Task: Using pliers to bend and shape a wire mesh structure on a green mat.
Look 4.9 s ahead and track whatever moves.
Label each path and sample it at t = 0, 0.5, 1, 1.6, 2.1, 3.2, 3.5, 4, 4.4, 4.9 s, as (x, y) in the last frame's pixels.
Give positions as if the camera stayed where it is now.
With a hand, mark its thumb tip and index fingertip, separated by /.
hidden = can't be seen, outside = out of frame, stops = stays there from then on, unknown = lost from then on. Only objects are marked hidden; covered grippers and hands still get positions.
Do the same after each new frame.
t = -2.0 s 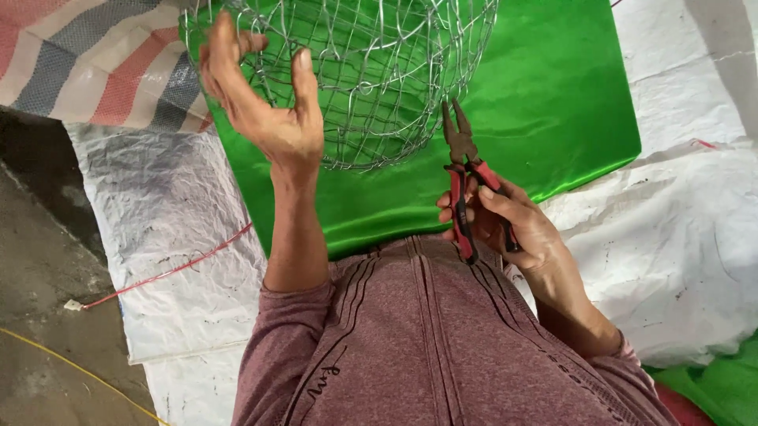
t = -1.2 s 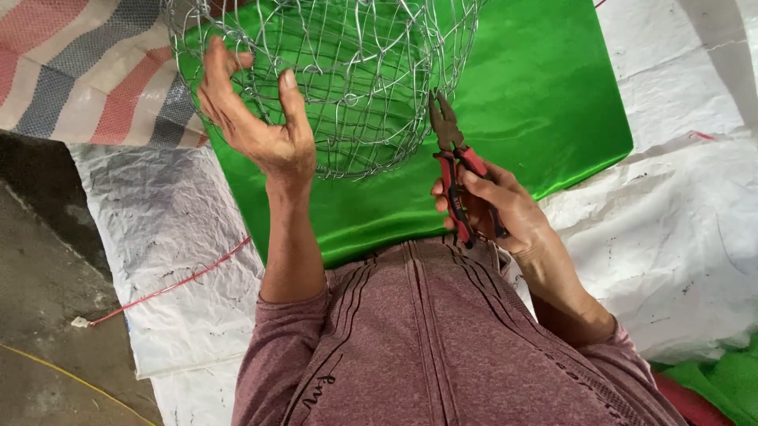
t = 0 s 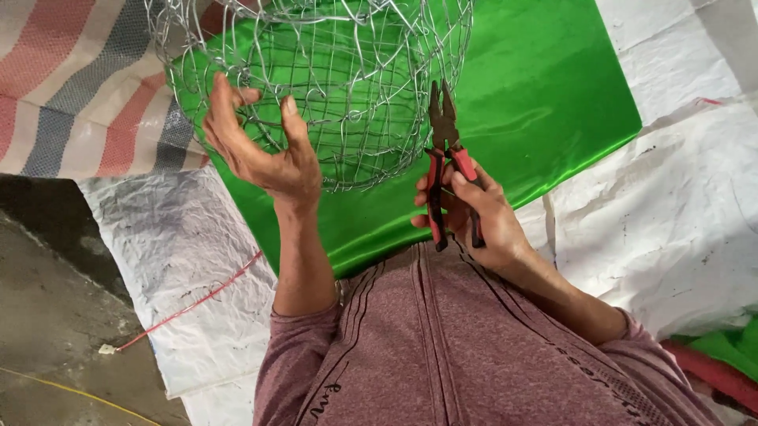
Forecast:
red and black pliers: (448, 149) (449, 147) (451, 146) (453, 143) (421, 193) (402, 158) (395, 161) (383, 164) (394, 181) (371, 184)
wire mesh basket: (317, 78) (316, 76) (313, 78) (315, 84) (320, 102) (319, 97) (317, 97) (315, 97) (317, 81) (339, 72)
left hand: (280, 94)/(218, 80) (285, 95)/(220, 82) (280, 95)/(219, 80) (283, 91)/(221, 78) (296, 79)/(230, 72) (285, 81)/(241, 74) (282, 82)/(236, 74) (283, 79)/(227, 72) (289, 130)/(263, 117) (328, 133)/(320, 133)
right hand: (456, 177)/(434, 157) (454, 180)/(437, 163) (454, 178)/(442, 166) (459, 180)/(444, 160) (447, 220)/(419, 206) (434, 162)/(405, 166) (422, 176)/(404, 176) (408, 187)/(389, 182) (424, 200)/(401, 200) (398, 203)/(376, 201)

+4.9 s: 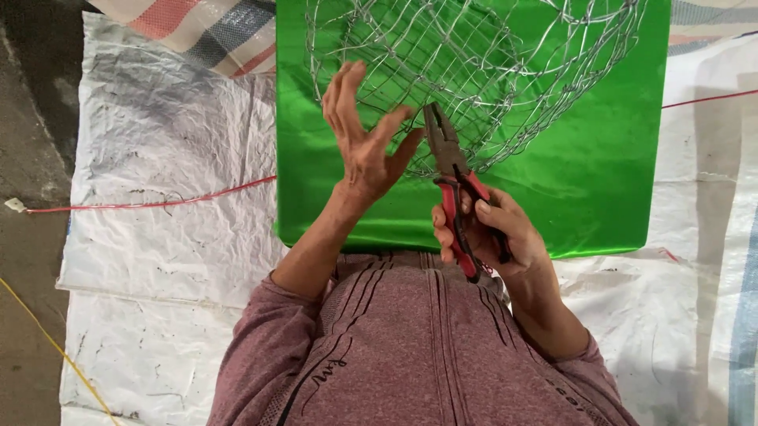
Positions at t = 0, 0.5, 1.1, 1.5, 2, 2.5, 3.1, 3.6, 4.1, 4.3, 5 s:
red and black pliers: (456, 179) (455, 177) (457, 176) (475, 171) (479, 155) (483, 149) (478, 159) (480, 164) (478, 162) (478, 160) (475, 155)
left hand: (419, 114)/(410, 110) (417, 111)/(422, 106) (423, 118)/(418, 122) (424, 124)/(421, 111) (426, 104)/(431, 95) (429, 106)/(430, 98) (430, 101)/(431, 97) (425, 101)/(430, 98) stops
right hand: (478, 207)/(447, 196) (476, 209)/(445, 194) (473, 203)/(449, 194) (492, 204)/(471, 202) (496, 188)/(464, 172) (493, 185)/(478, 178) (502, 193)/(473, 180) (501, 196)/(472, 179) (505, 191)/(471, 180) (506, 187)/(476, 181) (507, 186)/(470, 173)

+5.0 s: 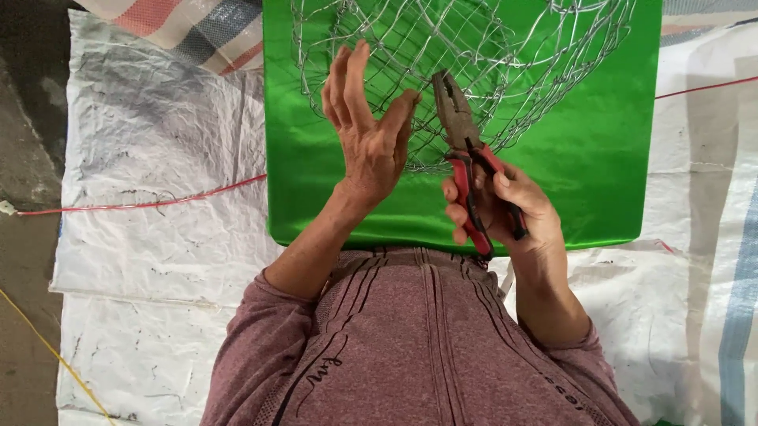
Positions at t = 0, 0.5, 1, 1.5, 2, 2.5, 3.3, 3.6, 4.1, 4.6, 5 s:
red and black pliers: (465, 149) (461, 150) (477, 178) (469, 185) (478, 206) (460, 193) (463, 176) stops
wire mesh basket: (452, 64) (450, 64) (453, 62) (460, 72) (455, 80) (456, 79) (470, 71) stops
left hand: (419, 94)/(418, 96) (417, 91)/(415, 93) (380, 106)/(376, 94) (388, 103)/(385, 93) (389, 117)/(375, 96) (398, 130)/(390, 111) (423, 123)/(433, 116) (421, 123)/(428, 116) (423, 125)/(431, 126) stops
right hand: (498, 179)/(461, 168) (474, 179)/(454, 167) (496, 212)/(467, 188) (484, 216)/(456, 191) (492, 238)/(475, 225) (482, 221)/(450, 205) (495, 194)/(464, 194) (491, 195)/(457, 190) (484, 194)/(460, 190) (475, 201)/(455, 195) (490, 199)/(460, 193)

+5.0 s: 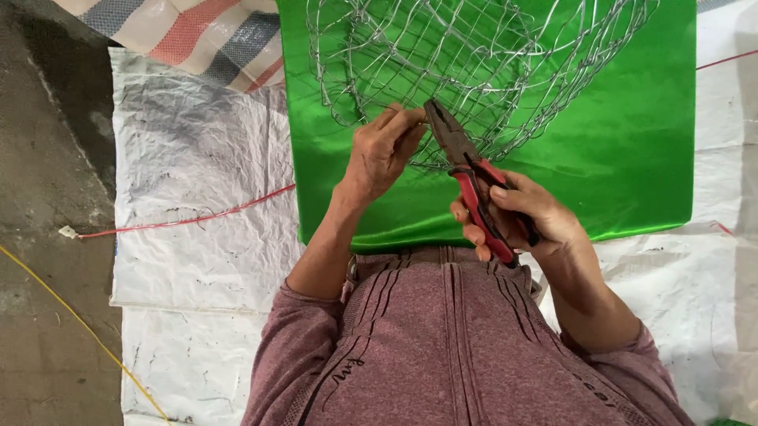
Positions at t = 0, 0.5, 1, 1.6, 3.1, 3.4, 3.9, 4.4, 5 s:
red and black pliers: (469, 166) (467, 166) (470, 167) (474, 182) (469, 163) (467, 176) (412, 143) (405, 132) (405, 126)
wire mesh basket: (467, 64) (461, 67) (460, 68) (462, 60) (475, 55) (475, 53) (478, 37) (474, 30) (481, 26)
left hand: (424, 121)/(430, 117) (424, 122)/(431, 119) (423, 121)/(431, 122) (414, 118)/(416, 102) (401, 105)/(419, 125) (396, 107)/(414, 117) (339, 102)/(334, 79) (352, 74)/(371, 87) (367, 76)/(374, 104)
right hand: (496, 188)/(467, 184) (504, 183)/(473, 186) (495, 182)/(468, 180) (505, 199)/(476, 196) (493, 180)/(473, 183) (488, 190)/(477, 201) (438, 169)/(405, 155) (438, 149)/(419, 163) (429, 145)/(410, 155)

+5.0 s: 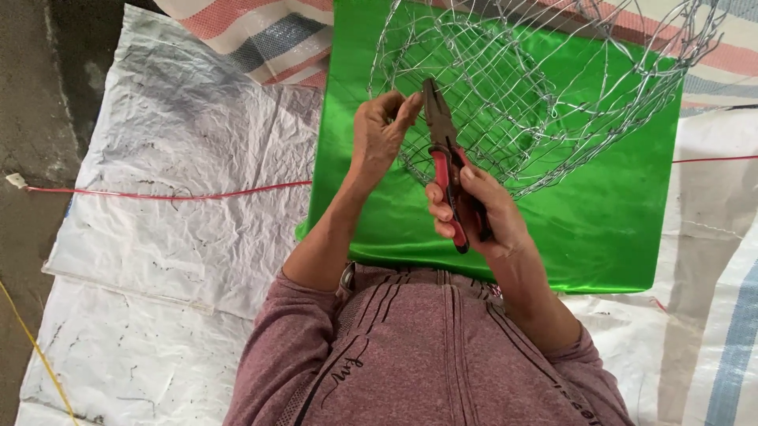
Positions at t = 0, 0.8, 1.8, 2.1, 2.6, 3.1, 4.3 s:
red and black pliers: (447, 147) (447, 150) (450, 148) (461, 143) (459, 143) (449, 147) (664, 129)
wire mesh basket: (529, 80) (531, 83) (532, 80) (530, 79) (531, 80) (526, 77) (501, 92)
left hand: (418, 95)/(414, 122) (417, 98)/(410, 126) (418, 98)/(408, 129) (416, 100)/(407, 130) (418, 97)/(408, 130) (413, 99)/(410, 122) outside/(396, 5)
right hand: (465, 169)/(444, 174) (460, 172)/(444, 175) (468, 169)/(443, 171) (491, 168)/(452, 168) (470, 172)/(455, 171) (473, 179)/(451, 173) (658, 135)/(662, 118)

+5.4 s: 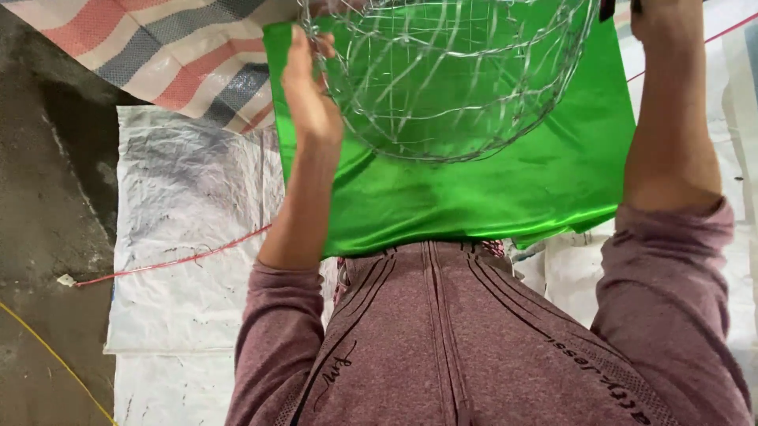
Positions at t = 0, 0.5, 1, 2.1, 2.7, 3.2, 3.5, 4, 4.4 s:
red and black pliers: hidden hidden (607, 35) (489, 169) (485, 169) (482, 170) (475, 176) stops
wire mesh basket: (448, 53) (454, 57) (439, 69) (452, 67) (449, 72) (447, 76) stops
left hand: (296, 39)/(328, 42) (338, 79)/(363, 84) (341, 107)/(341, 90) (415, 133)/(417, 122) (420, 141)/(416, 151) (418, 139)/(411, 151) (419, 137)/(413, 147) (423, 138)/(415, 150) (425, 137)/(416, 149)

